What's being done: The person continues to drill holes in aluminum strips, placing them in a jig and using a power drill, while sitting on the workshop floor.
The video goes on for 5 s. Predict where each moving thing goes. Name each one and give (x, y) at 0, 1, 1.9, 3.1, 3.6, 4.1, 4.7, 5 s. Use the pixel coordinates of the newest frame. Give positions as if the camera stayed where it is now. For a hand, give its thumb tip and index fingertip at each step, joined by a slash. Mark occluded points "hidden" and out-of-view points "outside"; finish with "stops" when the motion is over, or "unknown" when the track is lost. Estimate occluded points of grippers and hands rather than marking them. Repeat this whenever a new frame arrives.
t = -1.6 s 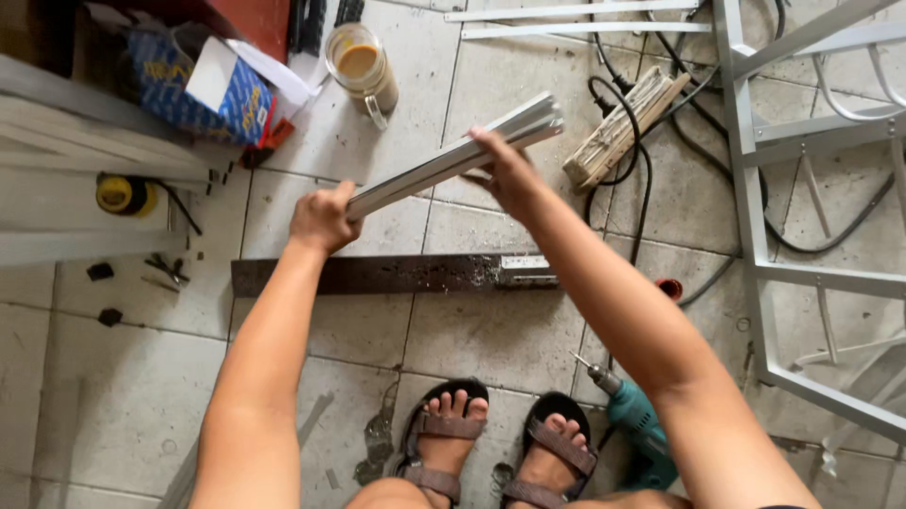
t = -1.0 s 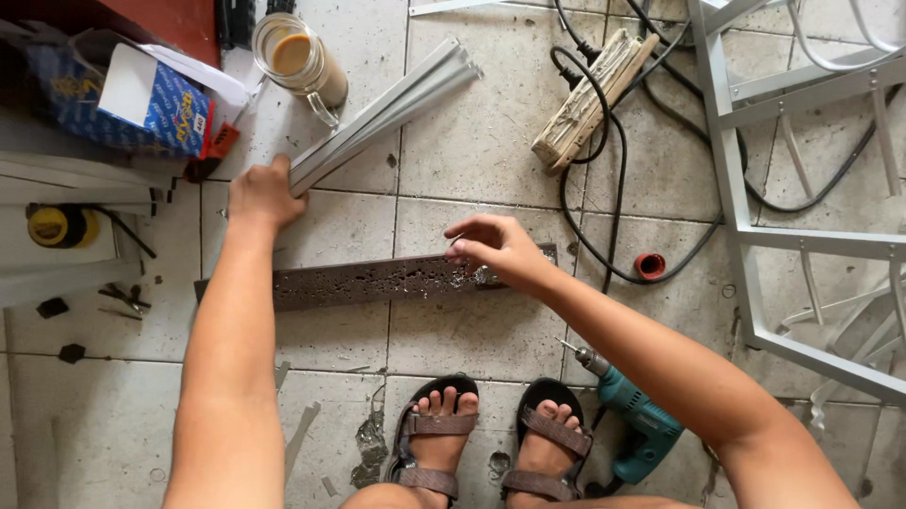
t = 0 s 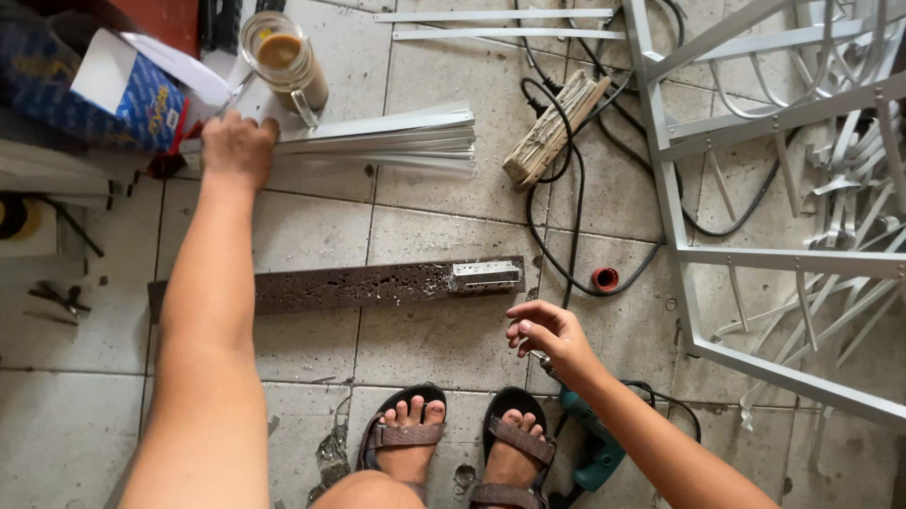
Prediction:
large bundle of aluminum strips: (337, 144) (334, 155) (335, 165) stops
left hand: (263, 137)/(268, 137) (367, 213)/(355, 144) (393, 202)/(393, 155) (197, 476)/(167, 460) (195, 476)/(183, 483) (188, 478)/(181, 472) (164, 483)/(159, 476) (163, 476)/(160, 475)
right hand: (521, 323)/(511, 312) (533, 350)/(520, 343) (458, 479)/(448, 458) (456, 450)/(442, 438) (451, 448)/(439, 437) (452, 445)/(438, 433) stops

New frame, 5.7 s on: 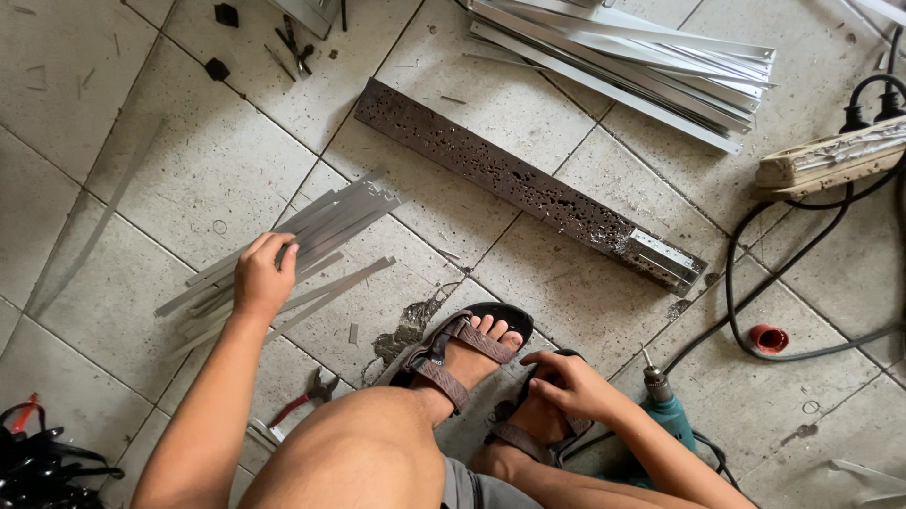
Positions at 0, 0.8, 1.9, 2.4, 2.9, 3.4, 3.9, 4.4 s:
thin stack of aluminum strips: (280, 260) (520, 275) (593, 315) (587, 316) (584, 318) (583, 322) (590, 322) (595, 328)
left hand: (291, 246)/(293, 238) (509, 269)/(514, 304) (569, 322)/(565, 327) (564, 316)/(572, 327) (571, 323)/(570, 332) (601, 317)/(580, 349) (619, 319)/(594, 345) (628, 334)/(595, 364)
right hand: (533, 384)/(521, 366) (636, 291)/(672, 236) (709, 318)/(775, 254) (685, 313)/(747, 258) (658, 313)/(690, 274) (614, 319)/(615, 310) (627, 323)/(629, 311) (625, 336)/(630, 334)

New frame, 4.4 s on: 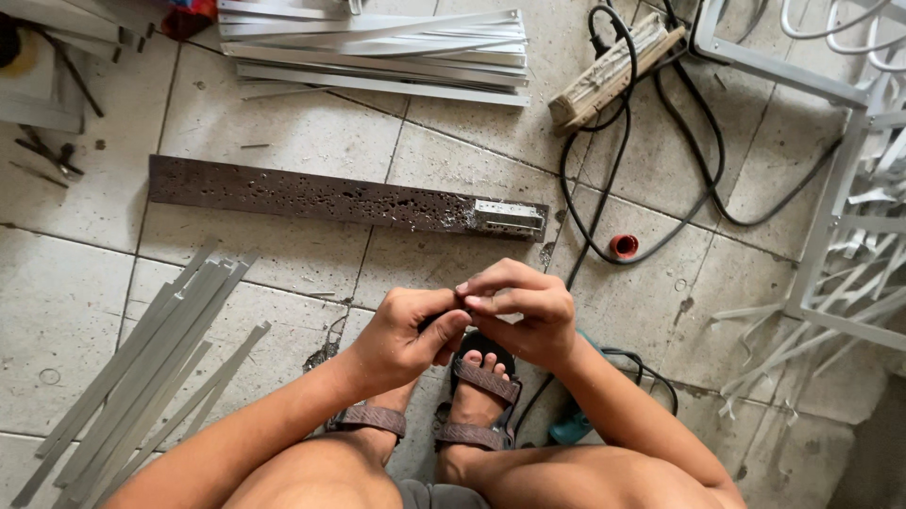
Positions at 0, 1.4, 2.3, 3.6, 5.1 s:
thin stack of aluminum strips: (439, 317) (458, 321) (343, 250) (365, 233) (377, 207)
left hand: (467, 309)/(455, 348) (471, 326)/(464, 327) (514, 276)/(511, 278) (448, 239)/(450, 242) (456, 213)/(450, 221)
right hand: (467, 311)/(466, 309) (478, 310)/(476, 311) (525, 274)/(530, 265) (530, 254)/(531, 241) (587, 404)/(611, 400)

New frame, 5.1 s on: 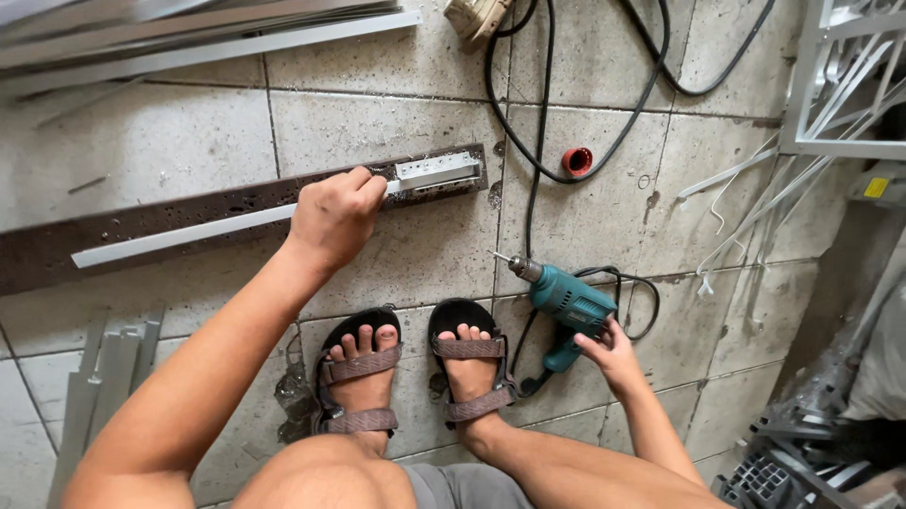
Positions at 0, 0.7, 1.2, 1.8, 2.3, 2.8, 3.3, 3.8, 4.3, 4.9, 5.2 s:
teal power drill: (569, 301) (669, 277) (596, 240) (589, 229) (544, 208) (562, 207) (566, 209) (560, 208) (555, 197) stops
left hand: (375, 191)/(370, 202) (352, 198)/(366, 206) (356, 198)/(368, 206) (354, 198)/(368, 206) (356, 196)/(367, 205) stops
right hand: (573, 332)/(595, 316) (670, 334)/(694, 291) (638, 290)/(657, 222) (634, 283)/(641, 206) (619, 260)/(563, 167) (641, 270)/(598, 177) (645, 274)/(602, 189) (644, 269)/(593, 181) (643, 253)/(585, 166) stops

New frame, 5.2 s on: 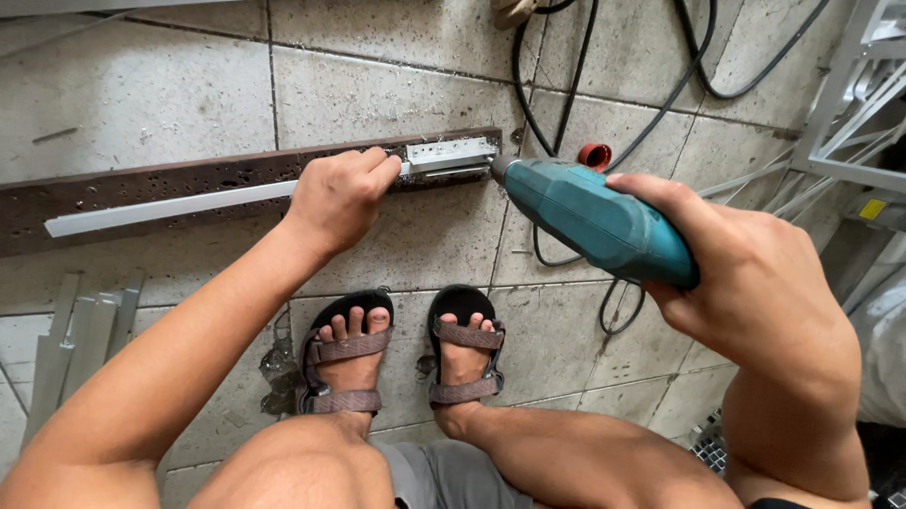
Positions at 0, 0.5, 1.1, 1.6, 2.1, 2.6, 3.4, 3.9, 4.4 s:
thin stack of aluminum strips: (275, 191) (276, 194) (273, 191) (276, 185) (275, 180) (218, 238) (357, 246) (229, 221) (287, 238)
teal power drill: (595, 221) (589, 223) (580, 221) (581, 238) (597, 250) (632, 283) (571, 286) (592, 319) (592, 319)
left hand: (369, 181)/(378, 188) (368, 181)/(378, 188) (368, 181)/(378, 188) (367, 176)/(380, 185) (368, 173)/(383, 180) (351, 205)/(346, 210) (357, 213)/(388, 203) (127, 206)/(172, 190) (384, 336)/(400, 311)
right hand: (663, 286)/(622, 188) (659, 290)/(615, 189) (646, 282)/(602, 186) (635, 286)/(597, 188) (649, 296)/(621, 202) (627, 327)/(641, 304) (571, 321)/(585, 321) (464, 284)/(446, 270) (489, 249)/(477, 240)

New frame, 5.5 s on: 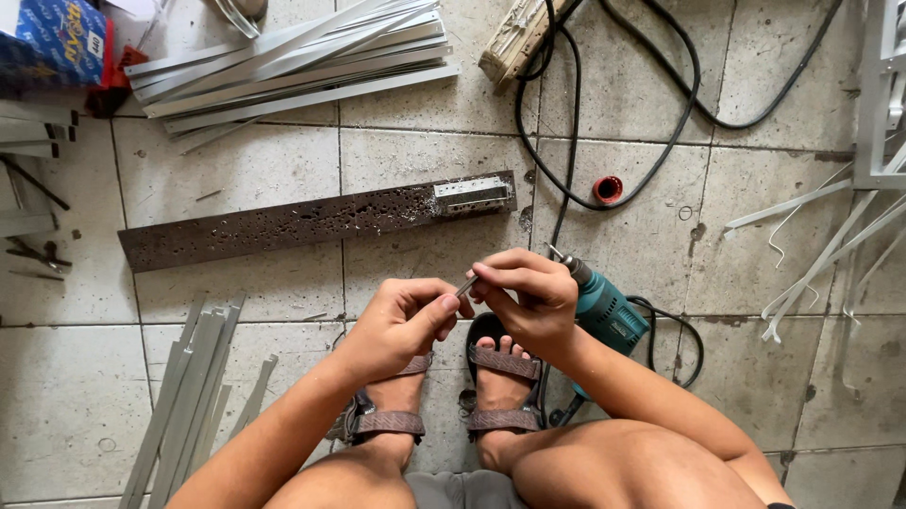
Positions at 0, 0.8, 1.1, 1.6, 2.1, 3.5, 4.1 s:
thin stack of aluminum strips: (450, 298) (458, 309) (463, 307) (457, 307) (304, 338) (350, 243) (345, 220)
left hand: (454, 298)/(470, 312) (463, 309)/(470, 325) (468, 312)/(473, 327) (460, 306)/(466, 325) (462, 295)/(450, 303) (398, 237)/(395, 241) (397, 211)/(391, 218)
right hand: (475, 284)/(474, 272) (471, 304)/(470, 304) (480, 301)/(478, 298) (473, 306)/(470, 300) (474, 292)/(470, 281) (521, 218)/(522, 205) (678, 311)/(673, 304)

